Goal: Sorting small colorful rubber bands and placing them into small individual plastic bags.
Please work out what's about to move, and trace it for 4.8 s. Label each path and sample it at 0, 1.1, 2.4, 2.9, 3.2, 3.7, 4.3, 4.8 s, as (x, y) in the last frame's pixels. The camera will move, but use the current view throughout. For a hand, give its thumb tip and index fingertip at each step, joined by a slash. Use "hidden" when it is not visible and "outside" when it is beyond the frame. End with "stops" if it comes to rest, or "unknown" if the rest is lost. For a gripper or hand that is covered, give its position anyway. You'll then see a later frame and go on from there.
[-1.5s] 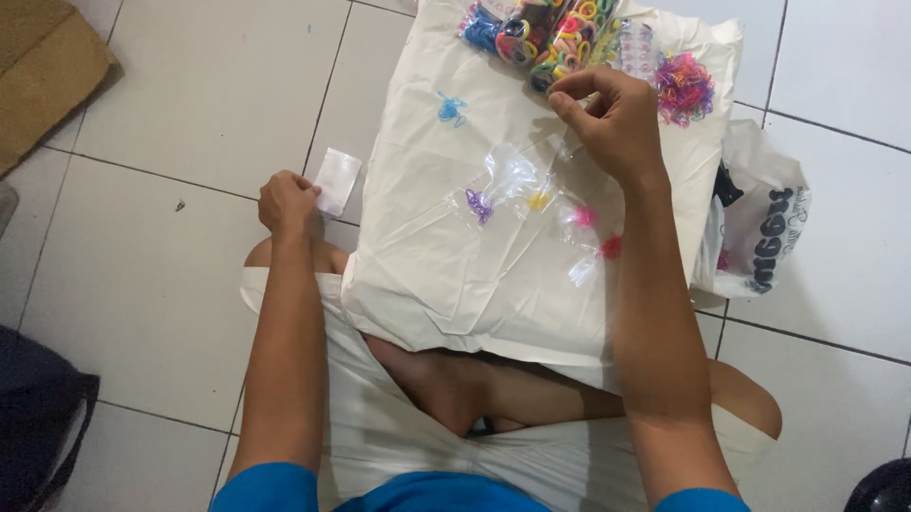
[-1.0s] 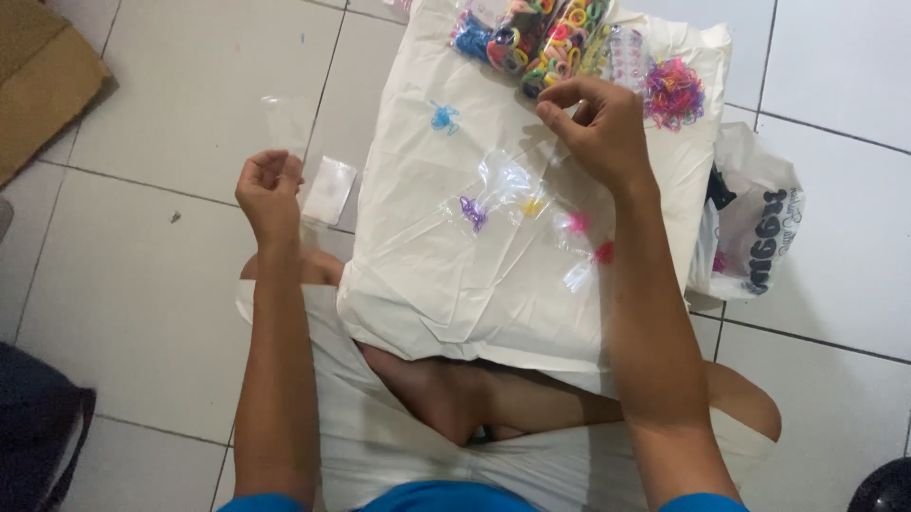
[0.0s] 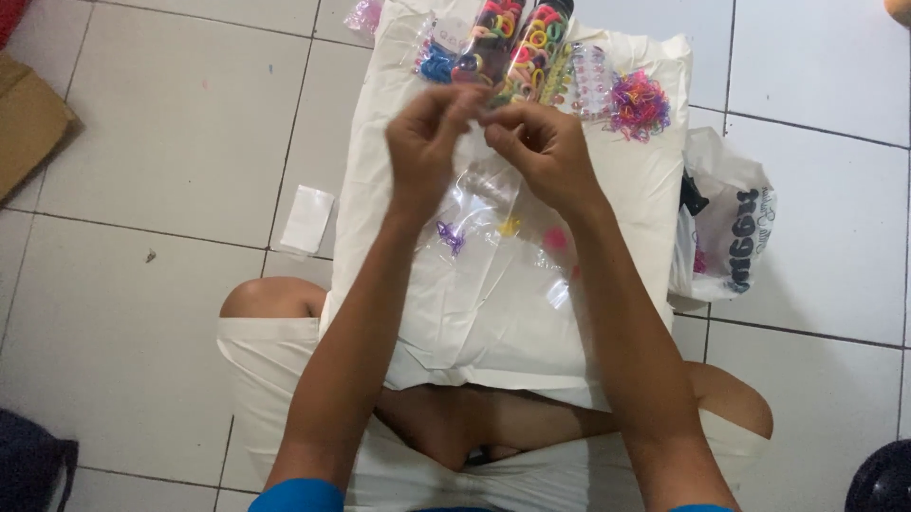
small clear plastic bag: (477, 121) (496, 141) (496, 131) (490, 140) (480, 138) (493, 128) (526, 111) (507, 129)
left hand: (469, 104)/(476, 99) (492, 143)/(483, 138) (491, 138)/(483, 132) (495, 140)/(487, 136) (493, 132)/(487, 113) (466, 113)/(470, 121) (457, 111)/(456, 101) (485, 134)/(485, 114)
right hand: (486, 137)/(482, 126) (509, 130)/(519, 127) (510, 133)/(514, 129) (504, 148)/(504, 124) (521, 135)/(502, 120) (529, 134)/(511, 115) (544, 120)/(524, 109) (537, 129)/(508, 121)

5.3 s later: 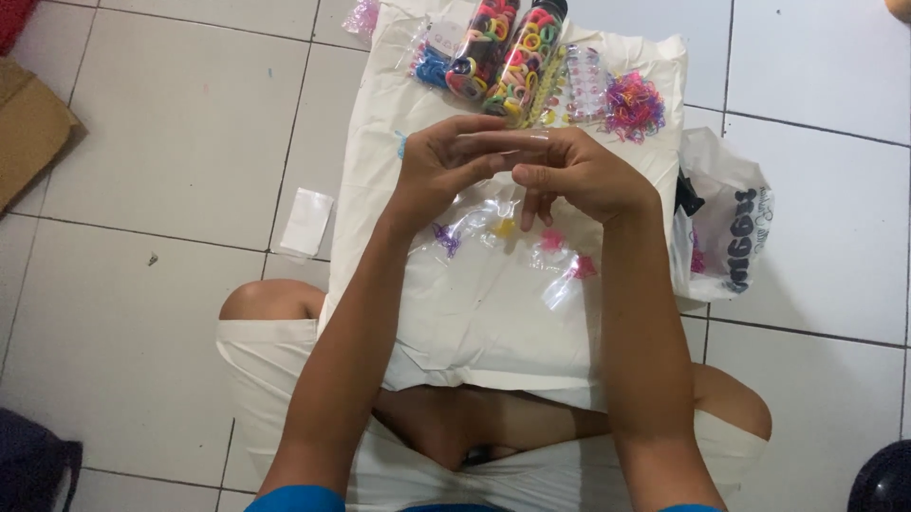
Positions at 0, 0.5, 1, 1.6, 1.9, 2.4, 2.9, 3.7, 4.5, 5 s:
small clear plastic bag: (510, 144) (491, 139) (482, 148) (334, 153) (337, 155) (341, 154) (350, 152) (366, 154) (409, 163) (387, 161)
bunch of light blue rubber bands: (401, 145) (401, 145) (401, 145) (401, 145) (401, 145) (406, 151) (410, 157) hidden (425, 150) (381, 162)
left hand: (502, 167)/(501, 122) (504, 167)/(475, 88) (491, 151)/(493, 111) (344, 138)/(317, 122) (348, 141)/(320, 128) (354, 140)/(325, 127) (363, 141)/(336, 125) (376, 147)/(354, 129) (426, 165)/(410, 141) (399, 163)/(378, 129)
right hand: (520, 172)/(496, 149) (525, 148)/(501, 124) (515, 155)/(492, 132) (439, 172)/(423, 151) (439, 167)/(415, 143) (400, 161)/(385, 151) (414, 165)/(400, 152) (417, 152)/(417, 144) (434, 153)/(428, 145) (442, 128)/(432, 106)

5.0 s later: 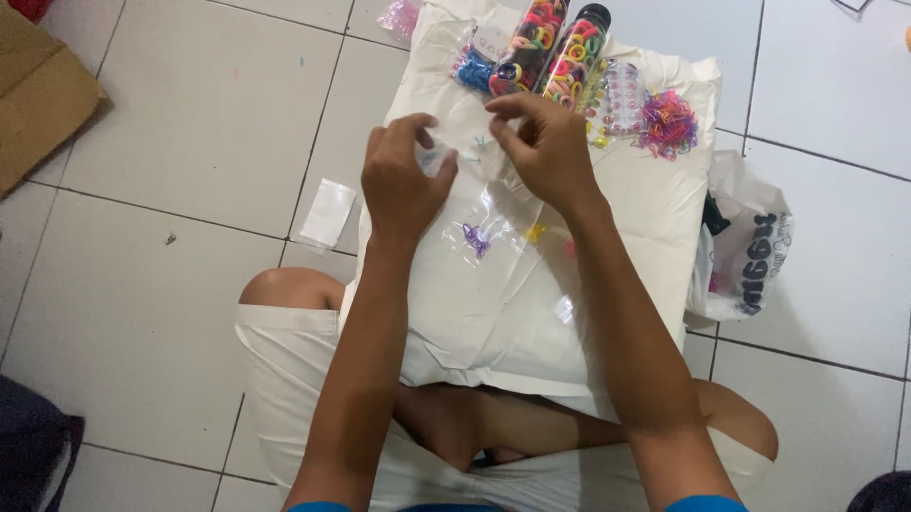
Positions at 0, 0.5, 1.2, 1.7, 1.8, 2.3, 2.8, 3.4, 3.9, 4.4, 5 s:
small clear plastic bag: (436, 156) (424, 154) (451, 161) (450, 161) (454, 162) (501, 137) (472, 176) (455, 188) (442, 197) stops
bunch of light blue rubber bands: (428, 156) (417, 156) (444, 167) (439, 168) (440, 169) (483, 143) (459, 183) (447, 191) (438, 196) stops
small clear bag of red rubber bands: (567, 304) (567, 304) (567, 304) (567, 304) (567, 304) (567, 304) (567, 304) (567, 304) (567, 304) (650, 354) (640, 327)
left hand: (445, 159)/(431, 123) (439, 149)/(416, 120) (467, 164)/(456, 133) (469, 160)/(453, 129) (470, 160)/(452, 129) (460, 178)/(449, 101) (454, 162)/(456, 110) (448, 173)/(450, 138) (532, 240)/(534, 179) (554, 302)/(556, 244) (553, 302)/(555, 245)
right hand: (494, 128)/(487, 105) (475, 168)/(479, 142) (490, 140)/(491, 136) (479, 141)/(482, 128) (468, 157)/(474, 144) (529, 116)/(537, 120) (489, 163)/(488, 153) (636, 95)/(646, 79) (583, 297)/(622, 260) (584, 301)/(635, 261) (642, 312)/(637, 294)

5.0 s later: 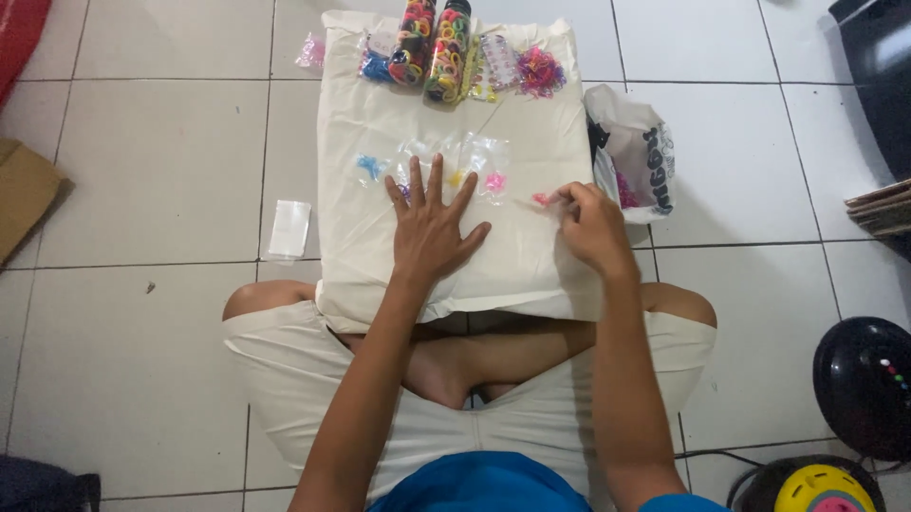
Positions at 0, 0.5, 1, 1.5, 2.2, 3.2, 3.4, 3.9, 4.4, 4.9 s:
small clear bag of red rubber bands: (542, 201) (529, 208) (527, 216) (531, 206) (537, 203) (537, 203) (537, 203) (519, 130) (504, 111) (502, 148)
left hand: (485, 221)/(473, 175) (473, 209)/(452, 160) (271, 229)/(251, 226) (283, 240)/(268, 238) (430, 166)/(420, 151) (540, 168)/(542, 147) (545, 162)/(551, 145) (517, 101)/(506, 77) (502, 81)/(494, 73) (520, 117)/(517, 88)
right hand: (565, 215)/(556, 201) (542, 187)/(528, 166) (541, 178)/(540, 166) (537, 180)/(537, 169) (562, 176)/(574, 160) (607, 164)/(609, 179) (617, 149)/(625, 148) (535, 100)/(540, 94) (542, 91)/(542, 88) (544, 94)/(544, 85)

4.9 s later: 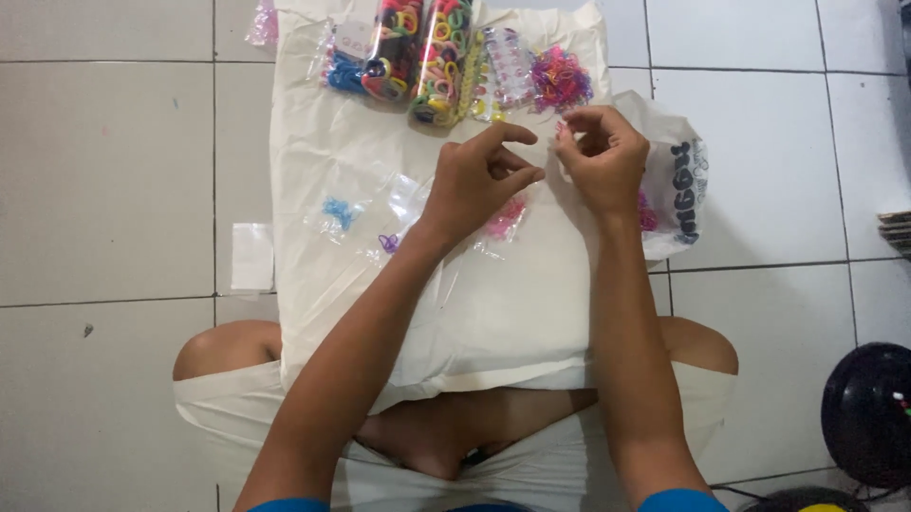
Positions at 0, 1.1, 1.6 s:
left hand: (533, 174)/(532, 139) (541, 190)/(533, 145) (537, 197)/(535, 149)
right hand: (563, 133)/(565, 123) (545, 159)/(534, 164) (541, 169)/(537, 171)

